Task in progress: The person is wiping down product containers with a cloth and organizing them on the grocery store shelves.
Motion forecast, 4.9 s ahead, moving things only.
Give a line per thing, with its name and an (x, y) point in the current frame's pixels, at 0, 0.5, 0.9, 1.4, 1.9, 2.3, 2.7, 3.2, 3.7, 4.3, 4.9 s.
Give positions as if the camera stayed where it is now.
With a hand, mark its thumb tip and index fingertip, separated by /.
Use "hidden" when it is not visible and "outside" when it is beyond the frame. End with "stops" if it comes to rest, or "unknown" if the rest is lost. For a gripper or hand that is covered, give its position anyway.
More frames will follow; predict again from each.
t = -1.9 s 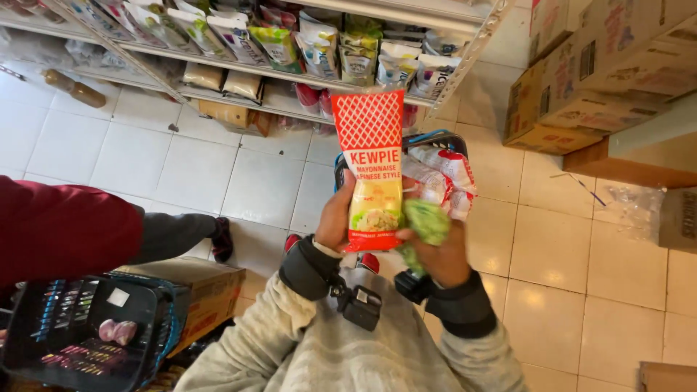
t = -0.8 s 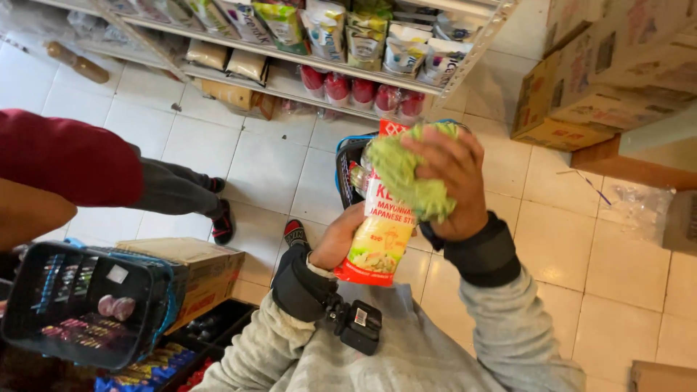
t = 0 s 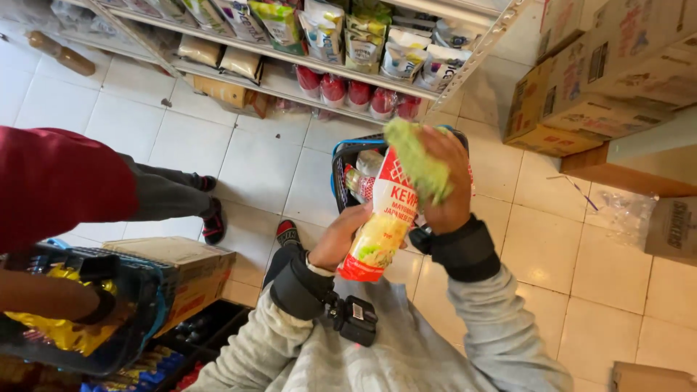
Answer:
green cleaning cloth: (418, 161) (371, 232) (286, 199) (241, 167) (285, 183) (435, 118) (390, 245) (364, 207) (309, 135) (344, 230) (390, 109)
small Kewpie mayonnaise pouch: (389, 212) (351, 182) (347, 154) (327, 132) (346, 126) (392, 189) (391, 186) (381, 172) (322, 193) (319, 169) (358, 175)
left hand: (369, 206)/(401, 217) (316, 174)/(355, 168) (318, 142)/(352, 150) (315, 157)/(334, 146) (332, 125)/(319, 121) (376, 155)/(413, 168) (363, 175)/(404, 178) (346, 176)/(379, 170) (309, 163)/(338, 169) (297, 160)/(324, 149) (353, 140)/(379, 155)
right hand: (408, 186)/(418, 158) (375, 245)/(366, 210) (300, 232)/(290, 202) (249, 217)/(249, 183) (288, 214)/(284, 191) (433, 135)/(430, 121) (408, 264)/(399, 241) (365, 252)/(362, 230) (302, 165)/(296, 138) (377, 230)/(354, 218) (374, 138)/(377, 110)

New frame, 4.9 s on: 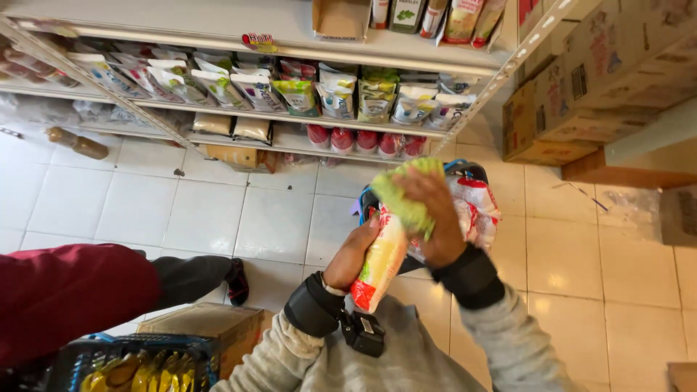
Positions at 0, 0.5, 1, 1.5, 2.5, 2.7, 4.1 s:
green cleaning cloth: (407, 194) (411, 172) (337, 250) (285, 164) (367, 81) (376, 88) (393, 112)
small Kewpie mayonnaise pouch: (384, 250) (391, 250) (336, 201) (297, 160) (327, 39) outside outside
left hand: (374, 220)/(399, 227) (383, 237)/(392, 219) (297, 188)/(350, 192) (251, 138)/(308, 141) outside outside outside
right hand: (399, 221)/(396, 196) (423, 187)/(420, 163) (348, 270)/(336, 252) (282, 194)/(280, 167) (332, 91)/(344, 66) (364, 90)/(375, 74) (391, 109)/(398, 100)

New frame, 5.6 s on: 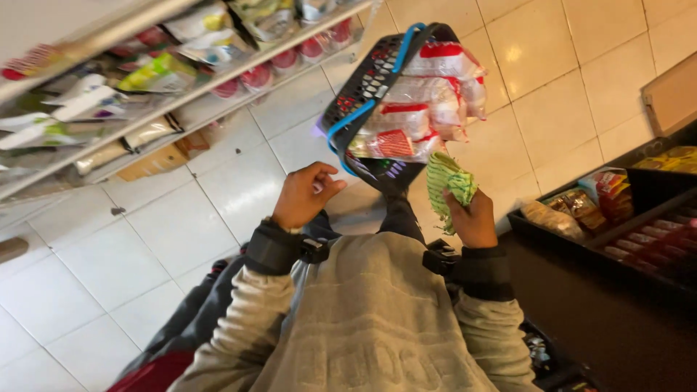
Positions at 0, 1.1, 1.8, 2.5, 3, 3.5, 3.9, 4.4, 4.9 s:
green cleaning cloth: (449, 187) (519, 163) (450, 182) (430, 238) (419, 300) (446, 259) (486, 242) (525, 287) (532, 93)
small Kewpie mayonnaise pouch: (383, 144) (364, 146) (435, 204) (391, 253) (393, 227) (420, 242) (453, 230) (468, 206) (494, 228)
left hand: (342, 184)/(334, 173) (371, 159)/(362, 165) (394, 226)/(404, 201) (358, 245)/(392, 223) (343, 235)/(402, 209) (388, 220)/(420, 204) (388, 220)/(451, 188) (386, 243)/(452, 183) (459, 239)/(469, 197)
right hand: (447, 193)/(448, 187) (524, 172)/(519, 157) (439, 210)/(442, 172) (408, 260)/(405, 236) (445, 323)/(429, 310) (455, 303)/(431, 271) (497, 278)/(473, 253) (553, 302)/(522, 298) (562, 107)/(520, 101)

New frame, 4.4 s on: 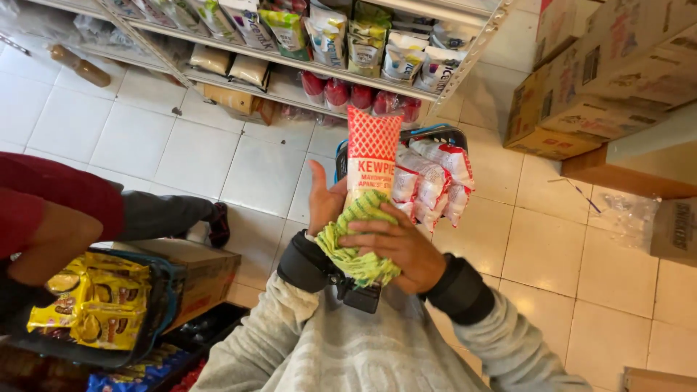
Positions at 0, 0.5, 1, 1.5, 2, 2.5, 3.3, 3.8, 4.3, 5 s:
green cleaning cloth: (359, 240) (449, 129) (386, 195) (372, 265) (468, 195) (378, 181) (423, 160) (433, 192) (394, 173) (368, 199)
small Kewpie mayonnaise pouch: (370, 176) (374, 202) (374, 221) (379, 203) (372, 216) (359, 231) (357, 206) (356, 202) (377, 234) (301, 172)
left hand: (305, 166)/(377, 173) (349, 196)/(381, 193) (354, 196)/(374, 195) (353, 190)/(396, 205) (363, 204)/(388, 215) (359, 201)/(375, 194) (337, 187)/(377, 207) (343, 188)/(366, 181) (362, 202)/(392, 206) (282, 156)/(301, 148)
right hand: (370, 266)/(352, 249) (459, 144)/(445, 139) (388, 223)/(378, 200) (390, 284)/(385, 270) (460, 233)/(451, 196) (385, 213)/(377, 195) (433, 168)/(426, 164) (444, 204)/(436, 199) (394, 200)/(392, 168) (395, 193)/(374, 186)

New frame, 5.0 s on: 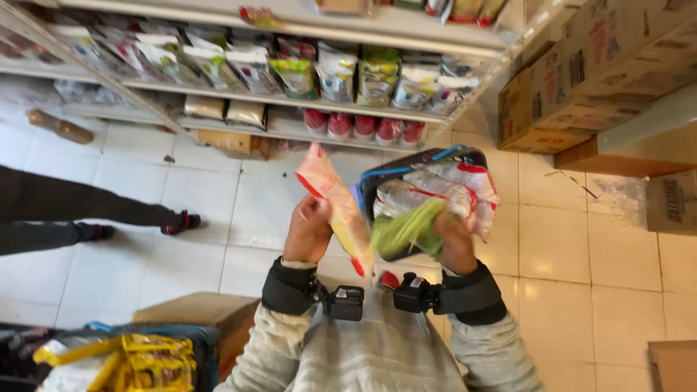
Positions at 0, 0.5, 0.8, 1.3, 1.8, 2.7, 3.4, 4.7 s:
green cleaning cloth: (409, 231) (330, 185) (358, 149) (373, 68) (382, 66) (411, 161) (440, 325) (544, 338)
small Kewpie mayonnaise pouch: (338, 212) (274, 142) (309, 100) outside outside outside stops
large Kewpie mayonnaise pouch: hidden (400, 213) (400, 213) (400, 213) (400, 213) (400, 213) (400, 213) (465, 213)
left hand: (318, 200)/(334, 188) (289, 159)/(287, 131) (302, 139)/(308, 116) outside outside (278, 29)/(266, 10) (286, 208)/(288, 200) (407, 199)/(404, 197)
right hand: (437, 223)/(411, 217) (301, 205)/(317, 173) (325, 167)/(340, 145) (357, 66)/(368, 65) (376, 58)/(380, 59) (408, 161)/(412, 156) (445, 329)/(449, 323) (548, 341)/(547, 338)

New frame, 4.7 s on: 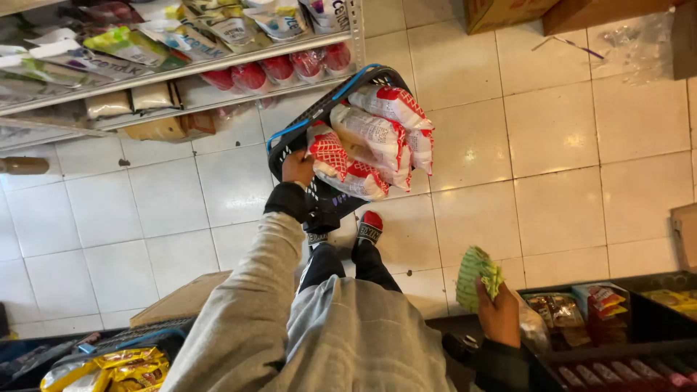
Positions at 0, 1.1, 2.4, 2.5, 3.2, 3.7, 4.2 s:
green cleaning cloth: (477, 278) (282, 206) outside outside outside outside outside
large Kewpie mayonnaise pouch: (346, 169) (176, 215) outside outside outside outside outside
left hand: (313, 155)/(312, 154) (42, 332)/(74, 299) outside outside outside outside outside/(15, 256)
right hand: (479, 281)/(483, 275) (255, 231)/(251, 168) outside outside outside outside outside

